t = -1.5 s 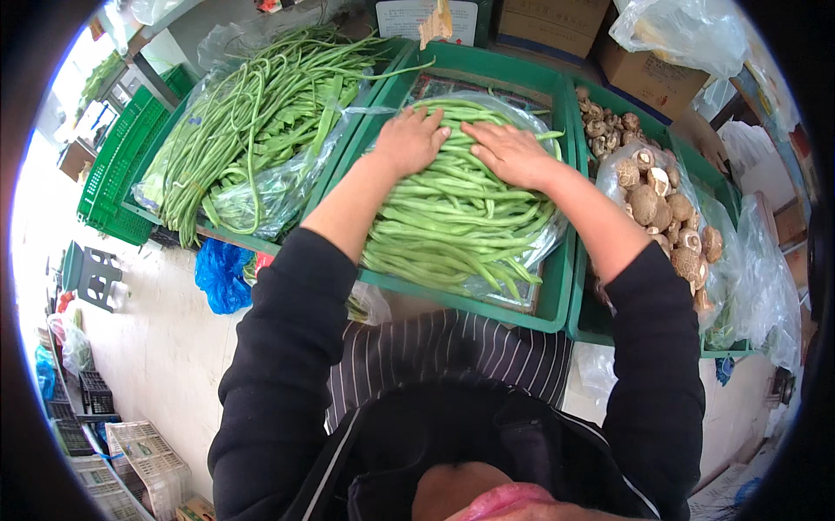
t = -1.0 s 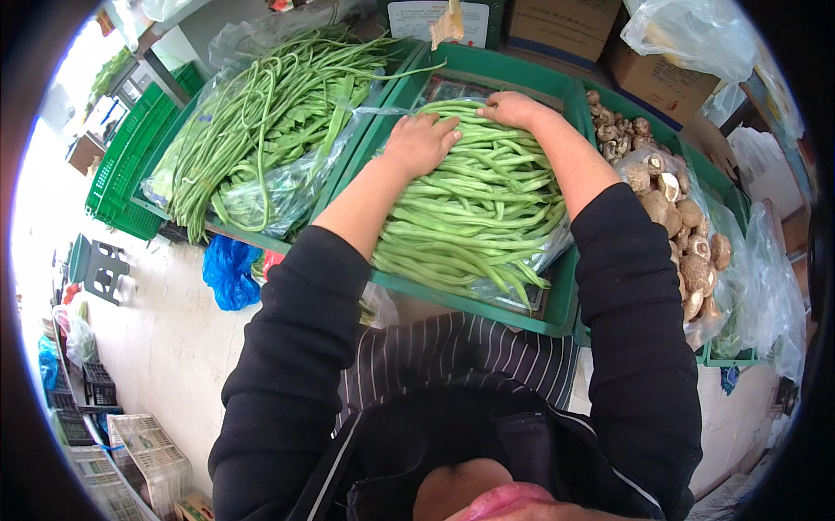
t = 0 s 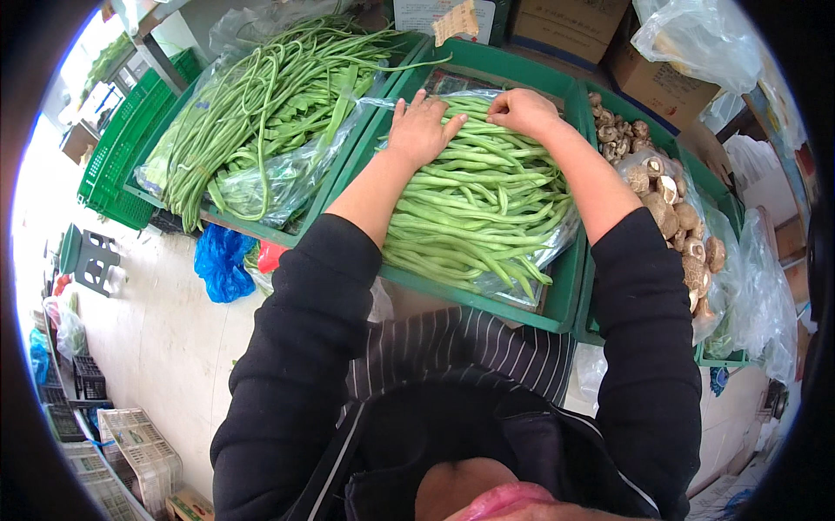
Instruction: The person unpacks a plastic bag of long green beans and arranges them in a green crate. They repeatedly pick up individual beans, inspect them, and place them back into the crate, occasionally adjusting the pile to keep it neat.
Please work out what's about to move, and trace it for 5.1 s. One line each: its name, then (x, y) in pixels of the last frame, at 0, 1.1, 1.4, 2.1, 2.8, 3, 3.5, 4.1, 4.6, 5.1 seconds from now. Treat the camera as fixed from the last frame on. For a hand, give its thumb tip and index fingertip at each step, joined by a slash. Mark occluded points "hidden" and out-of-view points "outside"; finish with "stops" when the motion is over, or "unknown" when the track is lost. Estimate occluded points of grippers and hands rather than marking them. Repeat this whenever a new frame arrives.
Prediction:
left hand: (464, 124)/(445, 103) (419, 173)/(422, 158) (428, 155)/(425, 146) (430, 155)/(432, 135) (414, 206)/(420, 184) (419, 198)/(430, 177) (416, 195)/(414, 185) (423, 228)/(432, 170) (436, 196)/(425, 151) (428, 118)/(409, 106)
right hand: (494, 120)/(494, 116) (497, 202)/(503, 185) (498, 192)/(495, 174) (509, 171)/(497, 161) (515, 200)/(510, 188) (512, 212)/(508, 202) (517, 213)/(515, 198) (573, 148)/(570, 144) (501, 196)/(516, 140) (533, 126)/(552, 118)

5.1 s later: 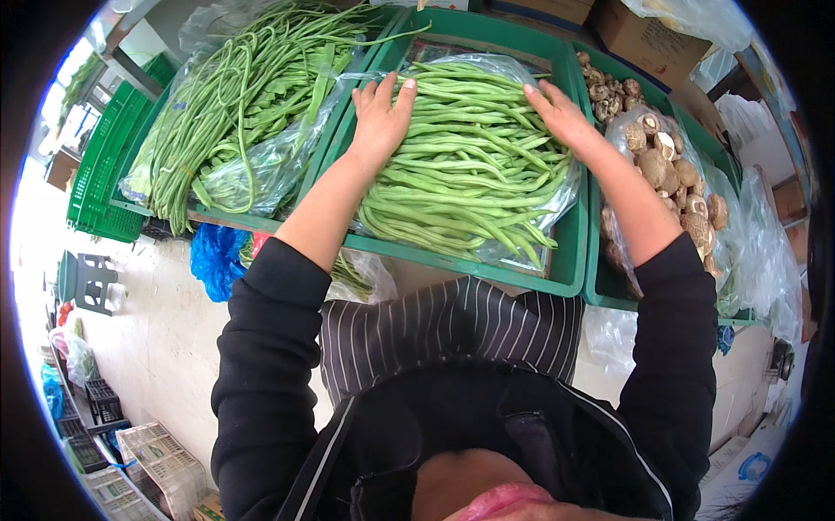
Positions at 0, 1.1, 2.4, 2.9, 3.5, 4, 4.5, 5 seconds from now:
pair of green beans: hidden hidden (410, 19) (392, 3) hidden hidden hidden hidden
left hand: (412, 87)/(391, 78) (377, 81)/(390, 61) (372, 26)/(369, 20) (374, 10)/(362, 1) (413, 158)/(405, 129) (391, 180)/(390, 148) (395, 188)/(387, 154) (402, 206)/(398, 167)
right hand: (522, 88)/(541, 79) (538, 84)/(534, 86) (444, 24)/(433, 2) (428, 8)/outside (463, 85)/(459, 65) (495, 41)/(488, 32) (566, 161)/(569, 143) (582, 153)/(585, 149)

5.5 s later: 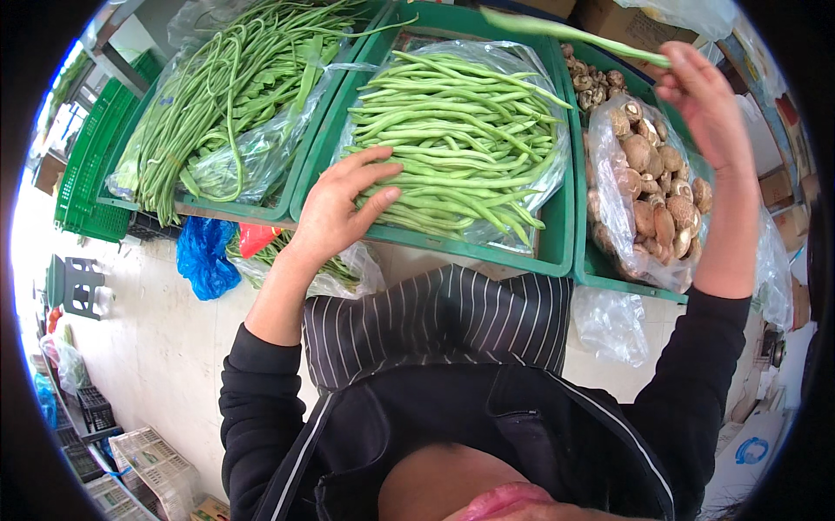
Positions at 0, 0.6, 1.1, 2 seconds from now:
long green bean: (574, 35) (489, 78) hidden hidden
long green bean: hidden hidden (509, 151) (568, 1)
left hand: (391, 194)/(393, 167) (390, 181)/(397, 154) (359, 170)/(365, 156) (359, 168)/(360, 149)
right hand: (672, 54)/(655, 48) (539, 110)/(542, 104) (555, 158)/(557, 143) (705, 50)/(685, 37)

